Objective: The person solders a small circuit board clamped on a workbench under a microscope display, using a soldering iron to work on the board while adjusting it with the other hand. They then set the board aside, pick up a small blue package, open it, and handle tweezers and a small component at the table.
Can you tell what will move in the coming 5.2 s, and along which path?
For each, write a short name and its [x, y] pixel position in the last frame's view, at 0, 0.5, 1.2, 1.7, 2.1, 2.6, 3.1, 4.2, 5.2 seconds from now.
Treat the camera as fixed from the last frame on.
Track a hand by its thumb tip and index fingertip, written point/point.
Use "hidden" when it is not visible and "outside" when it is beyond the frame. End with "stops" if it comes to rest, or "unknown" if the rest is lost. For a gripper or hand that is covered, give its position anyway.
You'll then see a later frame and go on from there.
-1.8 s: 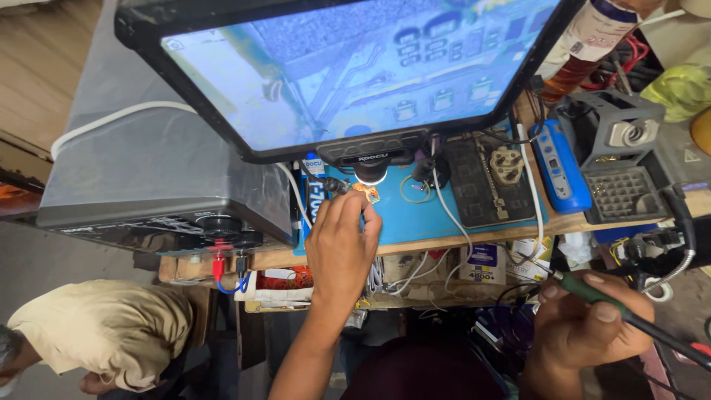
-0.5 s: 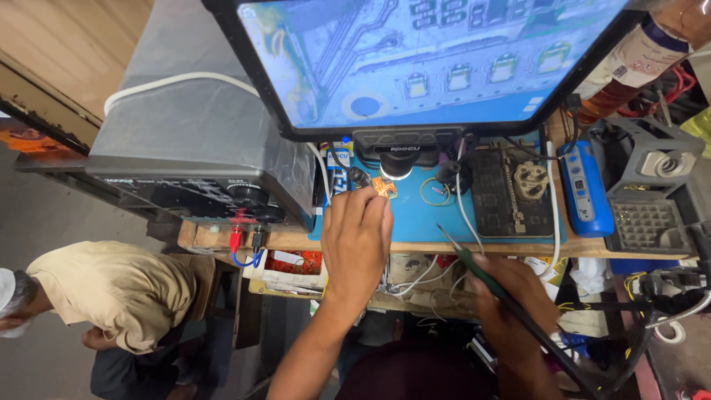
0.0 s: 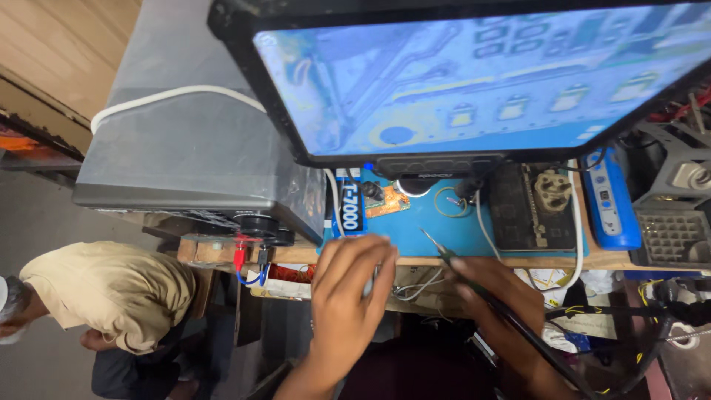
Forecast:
green and black soldering iron: [475, 287] [485, 321] [496, 322] [531, 327] [506, 315] [489, 306] [484, 297] [481, 248] [480, 241]
small red spool of solder wire: [370, 283] [379, 342] [389, 342] [379, 322] hidden hidden hidden hidden hidden
small orange circuit board: [387, 200] [387, 200] [387, 200] [387, 200] [387, 200] [400, 202] [399, 202] [399, 192] [399, 191]
left hand: [392, 259]/[388, 249] [415, 326]/[414, 315] [433, 334]/[431, 325] [419, 313]/[418, 306] [396, 219]/[394, 209] [398, 209]/[396, 203] [398, 215]/[398, 201] [398, 204]/[396, 194] [397, 201]/[392, 193]
right hand: [459, 287]/[458, 263] [435, 325]/[461, 323] [442, 333]/[481, 325] [475, 331]/[524, 327] [482, 318]/[492, 313] [468, 310]/[473, 307] [465, 299]/[467, 295] [452, 227]/[463, 217] [449, 221]/[459, 212]

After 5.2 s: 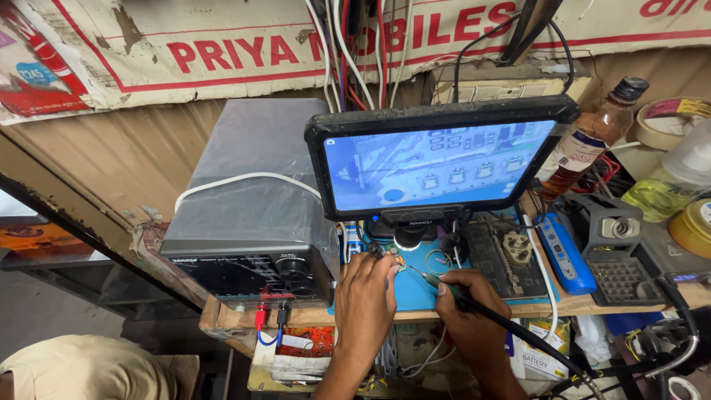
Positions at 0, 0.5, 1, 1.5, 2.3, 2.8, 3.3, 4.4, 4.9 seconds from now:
green and black soldering iron: [471, 302] [469, 300] [469, 300] [469, 300] [465, 304] [466, 327] [615, 273] hidden [554, 64]
left hand: [395, 270]/[390, 263] [395, 269]/[390, 263] [396, 268]/[391, 262] [395, 269]/[391, 262] [393, 271]/[390, 262] [386, 272]/[386, 267] [386, 273]/[386, 267] [393, 273]/[391, 269] [418, 287]/[416, 281]
right hand: [442, 286]/[449, 278] [440, 285]/[447, 277] [440, 285]/[447, 277] [439, 285]/[444, 276] [436, 288]/[444, 278] [440, 312]/[449, 301] [576, 263]/[579, 250] unknown

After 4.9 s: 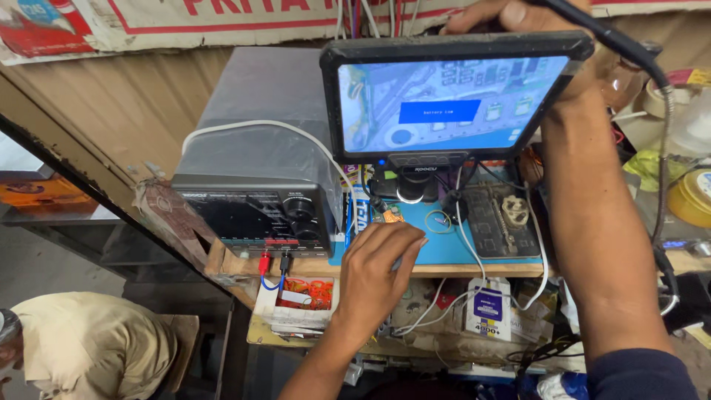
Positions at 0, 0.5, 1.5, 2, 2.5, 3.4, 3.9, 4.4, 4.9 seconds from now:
green and black soldering iron: [572, 13] [489, 4] [474, 8] [474, 8] [476, 11] [481, 11] [477, 10] outside outside
left hand: [418, 240]/[417, 234] [426, 201]/[422, 190] [428, 203]/[427, 194] stops
right hand: [503, 15]/[481, 7] [464, 48]/[454, 10] [458, 57]/[442, 33] [464, 55]/[445, 31] [456, 58]/[447, 34] [463, 50]/[454, 32] [456, 46]/[455, 28] [504, 18]/outside [623, 23]/outside

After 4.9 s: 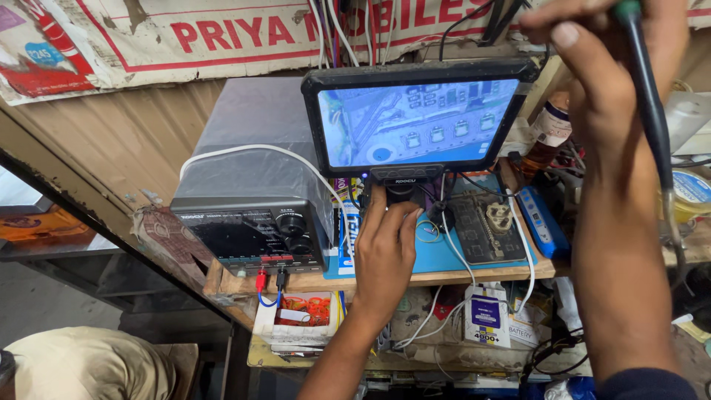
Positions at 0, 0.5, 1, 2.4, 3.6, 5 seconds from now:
green and black soldering iron: [641, 61] [594, 290] [545, 319] [672, 234] [627, 208] [627, 208]
small red spool of solder wire: hidden [355, 282] [364, 286] hidden [384, 379] [381, 364]
left hand: [413, 213]/[411, 207] [376, 262]/[374, 254] [377, 266]/[373, 259] [399, 348]/[396, 345] [405, 364]/[405, 358] [405, 350]/[403, 346]
right hand: [568, 44]/[585, 13] [555, 281]/[578, 275] [515, 313]/[532, 307] [610, 222]/[629, 217] [532, 207]/[523, 187] [526, 174]/[534, 163]

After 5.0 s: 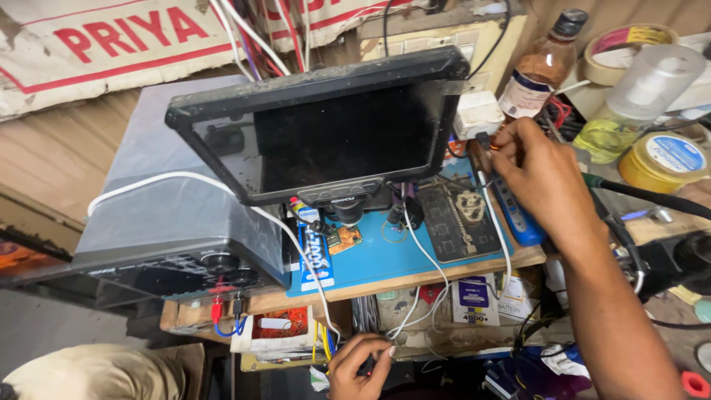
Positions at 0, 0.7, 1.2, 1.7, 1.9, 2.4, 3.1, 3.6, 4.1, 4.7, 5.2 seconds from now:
left hand: [389, 348]/[386, 344] [382, 348]/[379, 344] [378, 347]/[375, 343] [376, 344]/[372, 341] [376, 345]/[373, 341] [377, 346]/[373, 342] [349, 279]/[341, 270] [354, 251]/[348, 241] [352, 255]/[349, 243] [350, 251]/[348, 239] [353, 247]/[349, 240]
right hand: [498, 153]/[505, 140] [454, 162]/[485, 108] [383, 179]/[463, 89] [384, 177]/[458, 95] [383, 177]/[458, 96] [383, 178]/[459, 94] [444, 185]/[526, 139] [460, 299]/[487, 282] [479, 322]/[497, 309] [496, 328]/[513, 316] [509, 340]/[531, 335]

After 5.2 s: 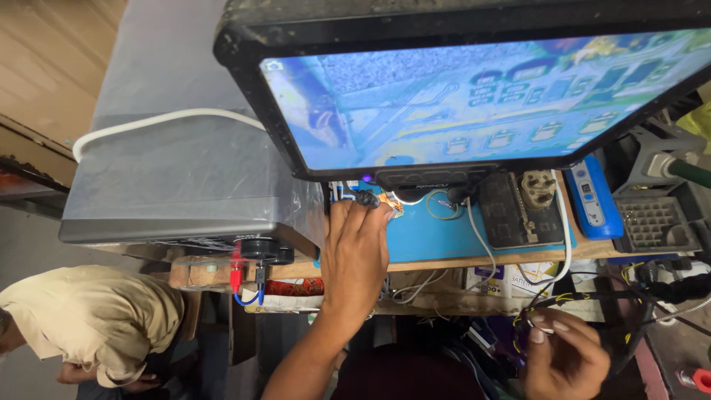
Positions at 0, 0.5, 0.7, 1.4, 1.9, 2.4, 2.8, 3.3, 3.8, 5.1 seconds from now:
green and black soldering iron: [691, 173] [691, 173] outside [567, 307] [489, 258] [477, 251] [476, 248] [473, 241] [471, 236] [469, 231]
right hand: [539, 326]/[568, 326] outside outside [564, 315]/[576, 301] [479, 251]/[482, 244] [466, 239]/[470, 234] [463, 237]/[466, 231] [460, 231]/[463, 226] [457, 224]/[460, 221] [455, 220]/[455, 217]

